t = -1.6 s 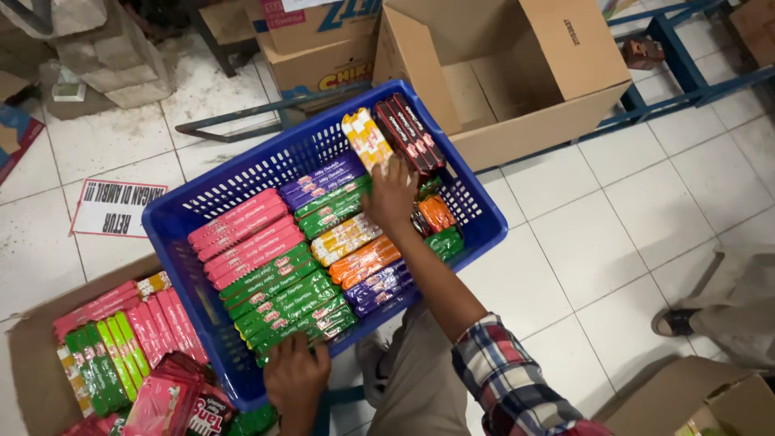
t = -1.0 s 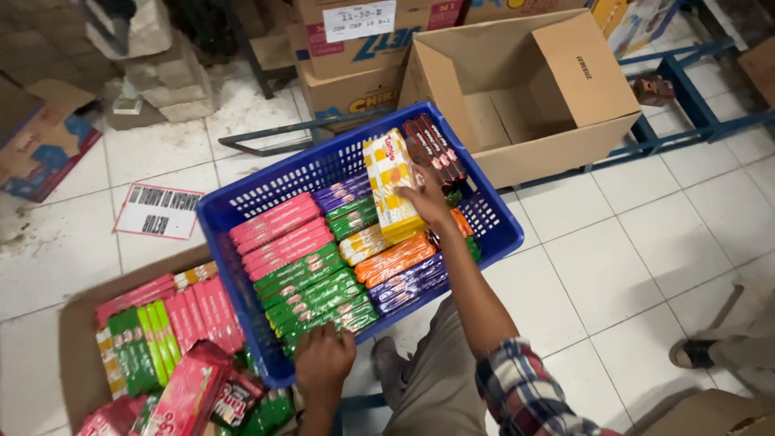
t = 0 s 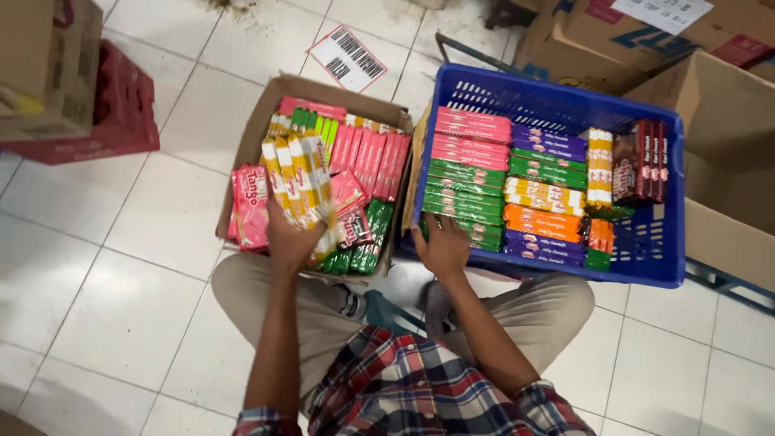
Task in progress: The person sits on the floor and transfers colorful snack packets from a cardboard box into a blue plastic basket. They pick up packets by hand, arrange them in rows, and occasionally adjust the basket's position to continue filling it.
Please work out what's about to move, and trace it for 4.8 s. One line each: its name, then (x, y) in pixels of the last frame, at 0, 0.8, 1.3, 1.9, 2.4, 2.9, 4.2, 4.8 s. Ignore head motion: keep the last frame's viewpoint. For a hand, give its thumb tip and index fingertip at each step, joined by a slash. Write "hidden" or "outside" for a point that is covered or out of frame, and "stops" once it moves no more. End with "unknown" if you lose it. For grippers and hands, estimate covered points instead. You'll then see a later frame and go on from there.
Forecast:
yellow and white wafer pack bundle: (299, 190) (400, 140) (400, 157) (382, 170) stops
dark brown Tango wafer pack bundle: (642, 160) (642, 160) (642, 160) (642, 160) (643, 150) (641, 143) (379, 139) (404, 161)
left hand: (327, 221)/(286, 191) (414, 170)/(386, 148) (402, 169)/(393, 153) (495, 247)/(490, 236) (490, 245)/(480, 235) (496, 240)/(484, 239) (402, 172)/(356, 138) (392, 202)/(381, 166)
right hand: (414, 228)/(425, 219) (408, 232)/(427, 233) (409, 231)/(431, 231) (560, 214)/(582, 205) (610, 176)/(641, 165) (622, 154)/(659, 143) (407, 234)/(420, 199) (404, 231)/(418, 196)

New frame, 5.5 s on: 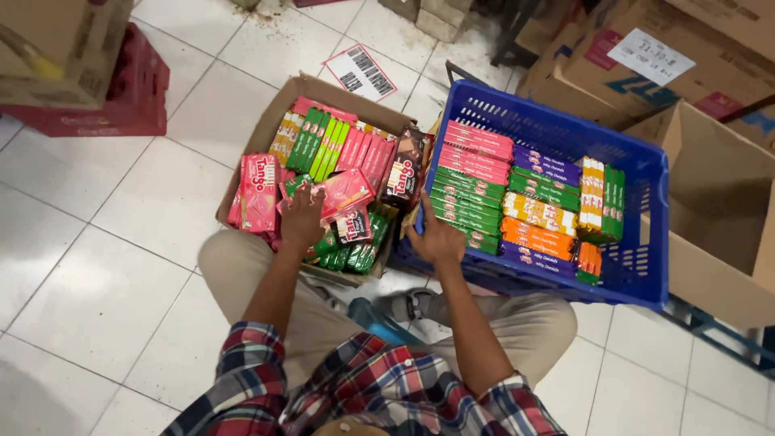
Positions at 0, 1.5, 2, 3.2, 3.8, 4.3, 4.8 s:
pink Tango wafer pack bundle: (337, 197) (339, 140) (320, 155) (285, 124) stops
pink Tango wafer pack bundle: (258, 191) (258, 171) (251, 173) (257, 168) (226, 145) (306, 77) (319, 85)
left hand: (323, 230)/(320, 192) (267, 144)/(261, 143) (271, 139)/(261, 139) (278, 169)/(235, 146) (236, 141)/(175, 129) (281, 133)/(251, 118) (292, 146)/(276, 136)
right hand: (405, 229)/(421, 191) (332, 154)/(313, 111) (321, 164)/(308, 129) (286, 151)/(271, 129) (246, 176)/(263, 131) (308, 98)/(309, 62) (317, 99)/(302, 71)

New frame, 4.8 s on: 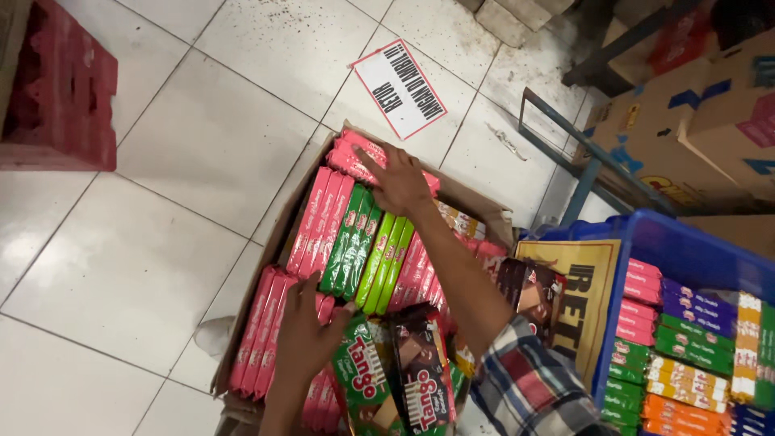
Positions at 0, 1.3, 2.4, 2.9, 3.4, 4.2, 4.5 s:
black-brown Tango wafer pack bundle: (423, 367) (423, 373) (426, 359) (423, 354) (468, 180) (474, 207) (473, 208)
green Tango wafer pack bundle: (364, 378) (368, 391) (358, 383) outside (369, 401) (366, 383) (366, 383)
left hand: (351, 308)/(319, 272) (383, 349)/(353, 320) (370, 356)/(326, 309) (436, 383)/(381, 308) (403, 319)/(377, 280) (381, 307)/(363, 283) (376, 309)/(362, 284)
right hand: (375, 189)/(355, 148) outside/(433, 404) (411, 405)/(446, 345) (419, 429)/(463, 334) (462, 228)/(501, 176) (456, 222)/(452, 186) (453, 223)/(449, 177)

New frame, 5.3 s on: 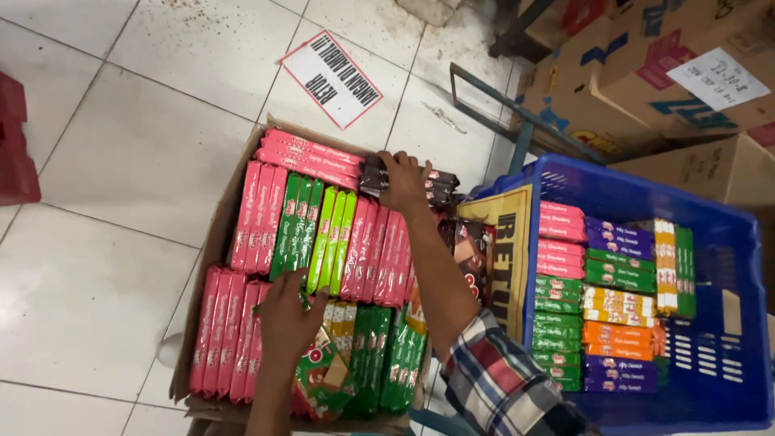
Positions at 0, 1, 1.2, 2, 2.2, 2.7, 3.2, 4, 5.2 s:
green Tango wafer pack bundle: (317, 361) (319, 358) (319, 357) (318, 348) (316, 362) (316, 365) (391, 399) (292, 369) (194, 354)
left hand: (323, 291)/(308, 270) (325, 290)/(306, 270) (326, 290)/(308, 269) (310, 301)/(291, 278) (315, 306)/(284, 283) (340, 337)/(287, 297) (403, 406)/(351, 344) (211, 371)/(182, 349) (314, 340)/(303, 323)
right hand: (387, 199)/(379, 156) (422, 171)/(437, 176) (424, 178)/(436, 181) (357, 180)/(387, 160) (349, 207)/(382, 181) (373, 428)/(372, 390) outside/(414, 397) (281, 418)/(315, 349) (415, 369)/(438, 336)

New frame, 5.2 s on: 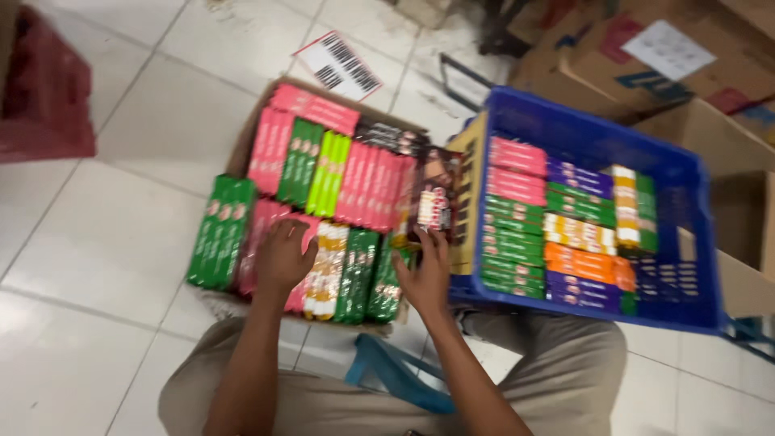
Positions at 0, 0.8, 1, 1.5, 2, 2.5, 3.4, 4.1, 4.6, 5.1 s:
yellow and white wafer pack bundle: (406, 208) (406, 208) (406, 208) (406, 208) (406, 208) (417, 199) (337, 241) (300, 236) (298, 234) (287, 248)
dark brown Tango wafer pack bundle: (436, 196) (430, 185) (375, 205) (280, 217) (263, 220) (262, 215) (262, 224) (257, 233) stops
left hand: (315, 239)/(307, 226) (343, 238)/(340, 224) (349, 224)/(339, 208) (296, 239)/(259, 205) (269, 241)/(253, 215) (288, 252)/(269, 216) (267, 248)/(259, 234) (316, 259)/(310, 222) (315, 256)/(310, 220) (542, 288)/(545, 274)
right hand: (395, 254)/(415, 228) (401, 205)/(434, 174) (362, 236)/(397, 196) (335, 287)/(349, 250) (349, 291)/(358, 262) (399, 247)/(409, 231) (321, 263)/(353, 224) (317, 309)/(321, 268) (453, 353)/(445, 329) (643, 310)/(649, 300)

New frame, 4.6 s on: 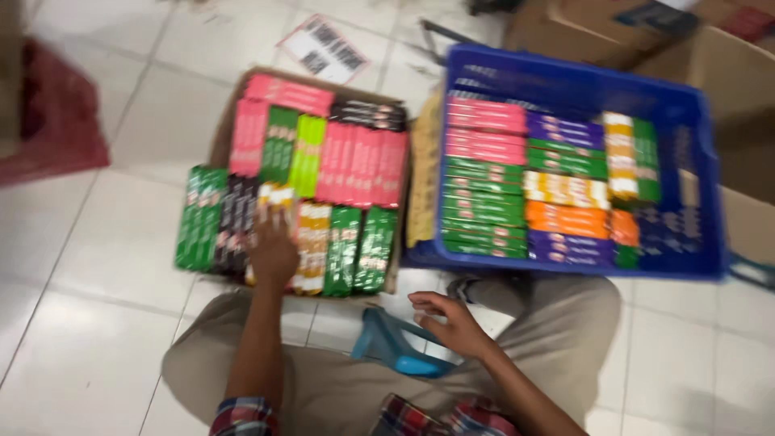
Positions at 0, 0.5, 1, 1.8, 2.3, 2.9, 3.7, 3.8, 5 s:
yellow and white wafer pack bundle: (274, 224) (263, 239) stops
purple Tango wafer pack bundle: (569, 249) (569, 249) (569, 249) (602, 236) (598, 243) (627, 233) (344, 240) (343, 226) (351, 231)
left hand: (291, 242)/(280, 209) (495, 245)/(497, 231) (492, 241)/(491, 236) (492, 239)/(484, 241) (487, 244)/(481, 243) (492, 283)/(477, 265) (367, 245)/(312, 221) (363, 242)/(315, 209) (461, 294)/(475, 254)
right hand: (420, 319)/(410, 297) (617, 255)/(623, 244) (589, 231)/(590, 239) (606, 231)/(633, 222) (609, 249)/(624, 222) (580, 245)/(602, 212) (476, 263)/(482, 235) (509, 260)/(516, 242) (500, 241)/(505, 244)

